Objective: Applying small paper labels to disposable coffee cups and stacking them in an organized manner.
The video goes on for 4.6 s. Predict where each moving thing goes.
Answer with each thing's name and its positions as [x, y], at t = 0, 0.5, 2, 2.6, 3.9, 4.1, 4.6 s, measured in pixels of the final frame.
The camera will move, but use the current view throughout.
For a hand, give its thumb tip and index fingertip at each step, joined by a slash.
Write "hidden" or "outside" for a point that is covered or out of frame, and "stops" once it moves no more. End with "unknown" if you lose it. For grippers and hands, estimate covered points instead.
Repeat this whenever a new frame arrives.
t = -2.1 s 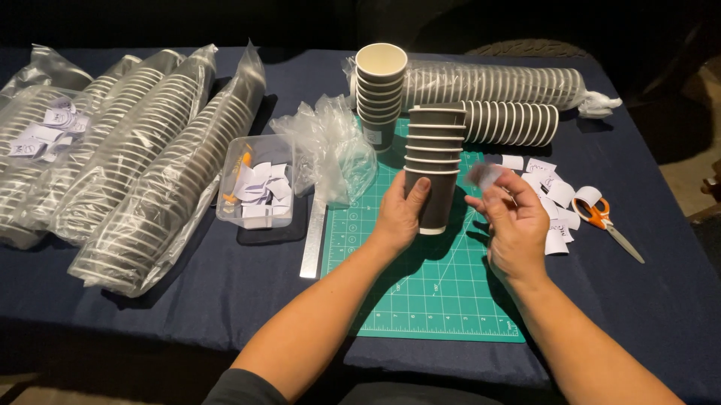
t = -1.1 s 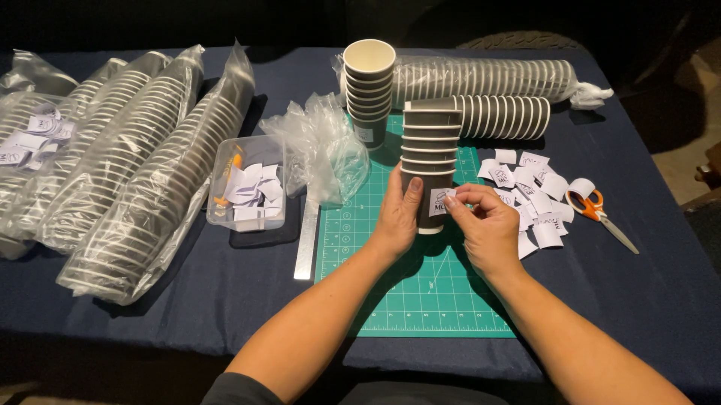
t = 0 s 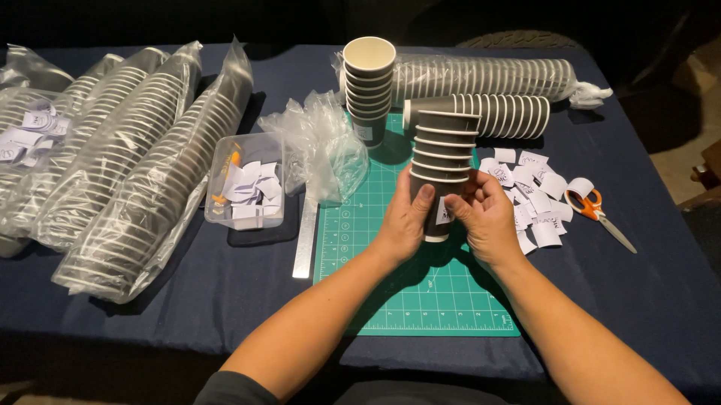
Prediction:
short stack of black paper cups: [442, 166] [434, 165] [480, 179] [485, 178] [438, 219] [427, 203] [400, 165]
black paper cup: [437, 207] [434, 202] [461, 215] [461, 215] [432, 166] [421, 157] [403, 143]
black paper cup: hidden hidden hidden hidden [443, 256] [432, 240] [396, 204]
small white printed label: [445, 210] [442, 205] [473, 231] [474, 231] [445, 166] hidden hidden
left hand: [434, 184]/[428, 157] [421, 179]/[424, 159] [488, 238]/[447, 180] [485, 243]/[448, 186] [445, 185]/[429, 164] [453, 196]/[412, 150] [414, 185]/[359, 118]
right hand: [444, 195]/[462, 169] [423, 224]/[440, 184] [471, 188]/[478, 159] [472, 191]/[481, 157] [425, 233]/[428, 198] [468, 185]/[461, 169] [501, 173]/[506, 168]

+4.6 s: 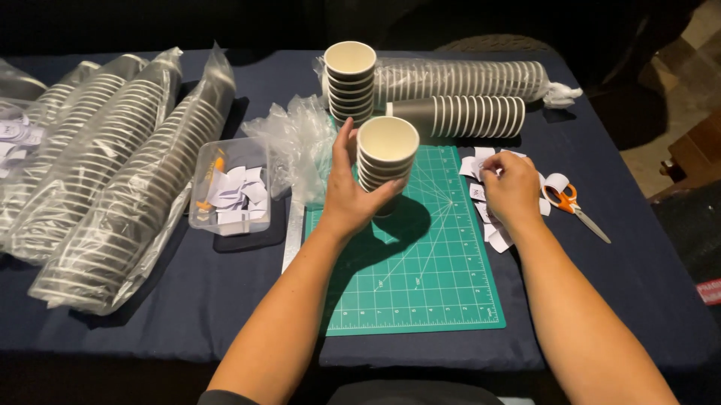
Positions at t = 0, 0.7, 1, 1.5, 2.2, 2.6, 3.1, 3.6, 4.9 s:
small white printed label: [487, 166] [435, 198] [438, 200] [441, 194] stops
left hand: [399, 185]/[343, 122] [432, 205]/[432, 212] [429, 205]/[434, 211] [435, 205]/[435, 200] stops
right hand: [483, 172]/[487, 167] [440, 208]/[440, 194] [430, 213]/[432, 204] [439, 206]/[439, 201] stops

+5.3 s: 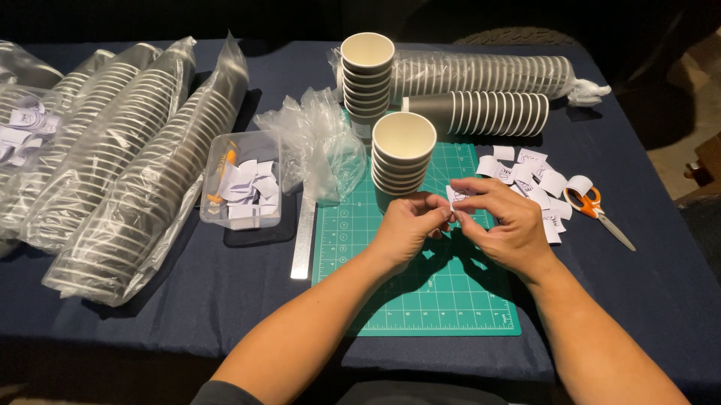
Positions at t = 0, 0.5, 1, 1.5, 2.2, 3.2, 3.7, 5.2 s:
short stack of black paper cups: [401, 161] [401, 161] [401, 161] [401, 161] [401, 161] [401, 161] [401, 161] [420, 158]
black paper cup: [404, 141] [404, 141] [404, 141] [404, 141] [404, 141] [404, 141] [404, 141] [416, 106]
black paper cup: [395, 197] [395, 197] [395, 197] [395, 197] [395, 197] [395, 197] [395, 197] [423, 194]
small white printed label: [457, 197] [458, 197] [459, 200] [483, 166] [455, 190] [427, 227] [417, 227] [495, 140]
left hand: [452, 211]/[451, 206] [448, 212]/[451, 208] [448, 214]/[451, 210] [257, 159]/[244, 160] [424, 223]/[420, 219] [416, 221]/[419, 227] [415, 226]/[405, 221] [423, 167]/[427, 160]
right hand: [454, 211]/[453, 207] [489, 180]/[481, 185] [471, 191]/[470, 194] [501, 169]/[503, 169] [467, 192]/[465, 189] [429, 230]/[432, 230] [420, 238]/[422, 240] [486, 180]/[501, 153]

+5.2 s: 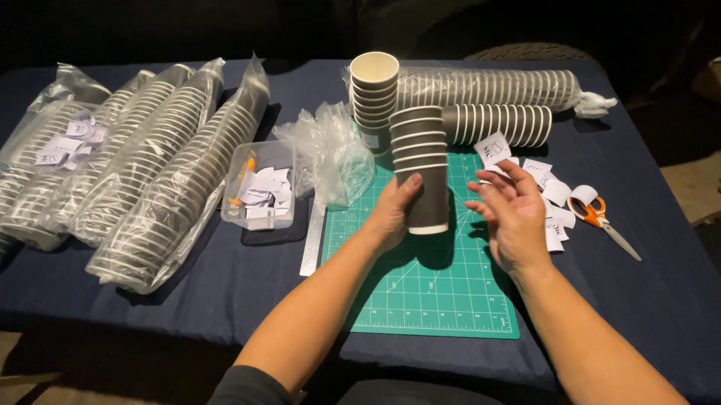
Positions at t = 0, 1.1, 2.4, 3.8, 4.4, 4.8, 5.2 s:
short stack of black paper cups: [421, 166] [433, 165] [429, 170] [442, 175] [481, 189] [540, 174] [451, 242]
black paper cup: [416, 118] [433, 115] [430, 125] [443, 128] [500, 160] [576, 136] [436, 191]
black paper cup: [426, 200] [432, 201] [429, 204] [438, 210] [458, 218] [465, 249] [371, 161]
small white printed label: [492, 150] [521, 143] [441, 206] [441, 210] [464, 229] [467, 254] [373, 156]
left hand: [424, 175]/[430, 169] [420, 170]/[426, 175] [410, 180]/[428, 188] [465, 228]/[444, 192] [479, 243]/[459, 211] [475, 265]/[470, 254] [359, 151]/[379, 159]
right hand: [484, 187]/[500, 162] [463, 206]/[520, 162] [449, 207]/[455, 209] [461, 193]/[466, 173] [468, 193]/[476, 178] [550, 168]/[508, 157] [436, 243]/[429, 224]

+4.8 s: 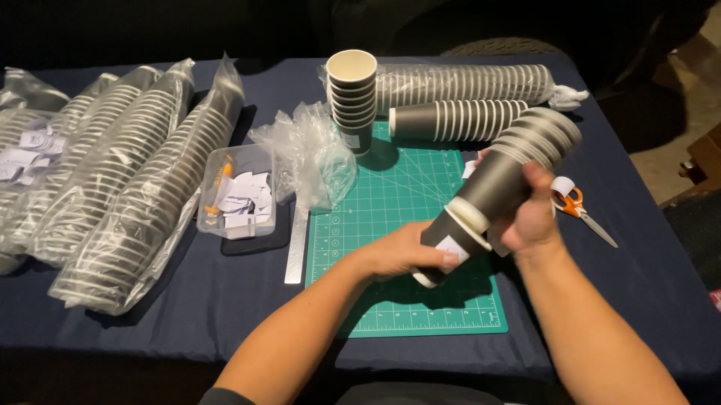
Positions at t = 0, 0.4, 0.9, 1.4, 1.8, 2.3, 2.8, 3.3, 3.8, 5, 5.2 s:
short stack of black paper cups: [518, 166] [435, 240] [408, 209] [379, 172] stops
black paper cup: [552, 128] [417, 190] hidden hidden hidden hidden hidden hidden hidden hidden hidden
black paper cup: [449, 246] [350, 162] [404, 166] [379, 151] stops
small white printed label: [452, 251] [352, 156] hidden hidden hidden hidden hidden hidden hidden hidden hidden
small white printed label: hidden [480, 171] [480, 171] [474, 171] [449, 185] [438, 204] [438, 200] stops
left hand: [460, 262]/[455, 251] [337, 152]/[358, 158] [433, 202]/[401, 168] [392, 182]/[330, 129] [427, 204]/[425, 222] [431, 210]/[435, 217] [429, 210]/[431, 211] stops
right hand: [528, 161]/[486, 151] [421, 241]/[412, 222] [430, 210]/[425, 185] [483, 187]/[481, 180] [463, 199]/[455, 194] [433, 215]/[435, 209] [433, 214]/[434, 209] [437, 211]/[437, 204] stops

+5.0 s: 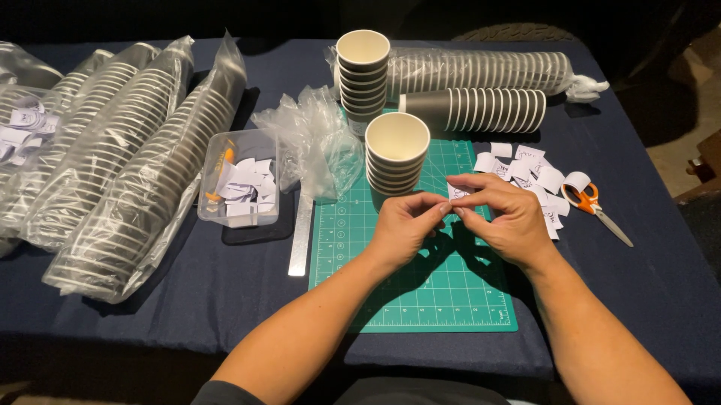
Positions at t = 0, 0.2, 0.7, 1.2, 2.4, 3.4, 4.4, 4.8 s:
small white printed label: [458, 192] [458, 192] [458, 194] [458, 194] [460, 194] [448, 204] [480, 163] [465, 177]
left hand: [447, 207]/[448, 203] [448, 207]/[449, 203] [449, 208]/[450, 203] [448, 209]/[451, 203] [449, 207]/[451, 204] [447, 208]/[449, 206] [237, 166]/[228, 163] [367, 206]/[371, 205]
right hand: [454, 209]/[452, 202] [455, 209]/[452, 204] [455, 210]/[451, 206] [455, 208]/[452, 204] [456, 210]/[454, 204] [447, 213]/[450, 205] [499, 170]/[499, 170] [479, 178]/[475, 177]

